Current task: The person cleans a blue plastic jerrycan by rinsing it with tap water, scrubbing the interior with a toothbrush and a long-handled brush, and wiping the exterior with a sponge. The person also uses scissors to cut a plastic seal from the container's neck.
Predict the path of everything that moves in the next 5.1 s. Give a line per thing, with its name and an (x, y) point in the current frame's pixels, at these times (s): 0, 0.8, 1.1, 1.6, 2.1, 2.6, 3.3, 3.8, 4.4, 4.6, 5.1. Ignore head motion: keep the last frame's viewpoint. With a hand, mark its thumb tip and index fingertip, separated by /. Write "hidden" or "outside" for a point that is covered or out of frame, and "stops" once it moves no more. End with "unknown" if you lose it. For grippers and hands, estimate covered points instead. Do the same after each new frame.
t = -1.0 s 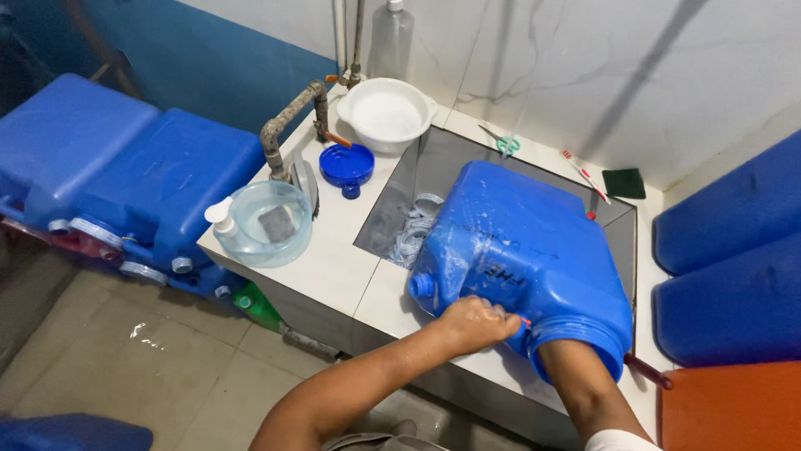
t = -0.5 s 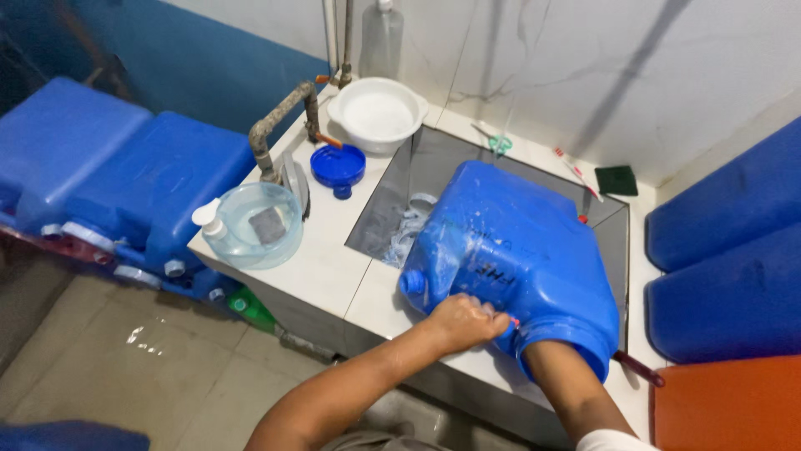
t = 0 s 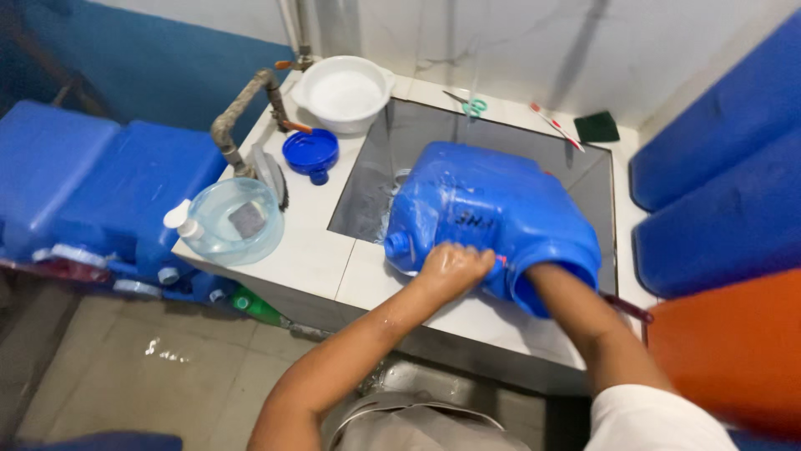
blue plastic jerrycan: (491, 219) (455, 205) (449, 189) (437, 195) (455, 178) (453, 181) (422, 73) (499, 142) (554, 104) (538, 126) (470, 196)
yellow sponge: hidden (418, 86) (341, 89) stops
left hand: (482, 261)/(477, 264) (451, 184)/(446, 178) (450, 160)/(449, 149) (427, 152)/(413, 157) (452, 140)/(443, 124) (455, 144)/(439, 138) (353, 176)/(378, 184) (383, 50)/(392, 75) outside (444, 1)/(433, 31) (458, 165)/(445, 154)
right hand: (494, 212)/(485, 198) (441, 92)/(433, 86) (377, 90)/(378, 84) (456, 105)/(456, 108) (458, 91)/(454, 99) (451, 120)/(450, 109) outside (545, 170)/(538, 165) (539, 180)/(532, 174) (555, 172)/(552, 168) (461, 155)/(454, 125)

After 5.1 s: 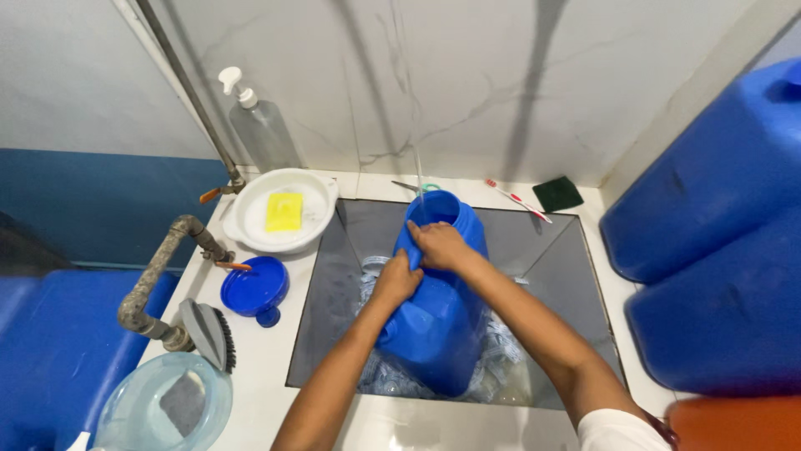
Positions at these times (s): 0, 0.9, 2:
blue plastic jerrycan: (438, 301) (444, 279) (436, 288)
left hand: (419, 268)/(404, 256) (427, 211)/(414, 205) (427, 251)/(406, 243)
right hand: (421, 256)/(408, 223) (415, 187)/(408, 194) (414, 185)/(410, 193)

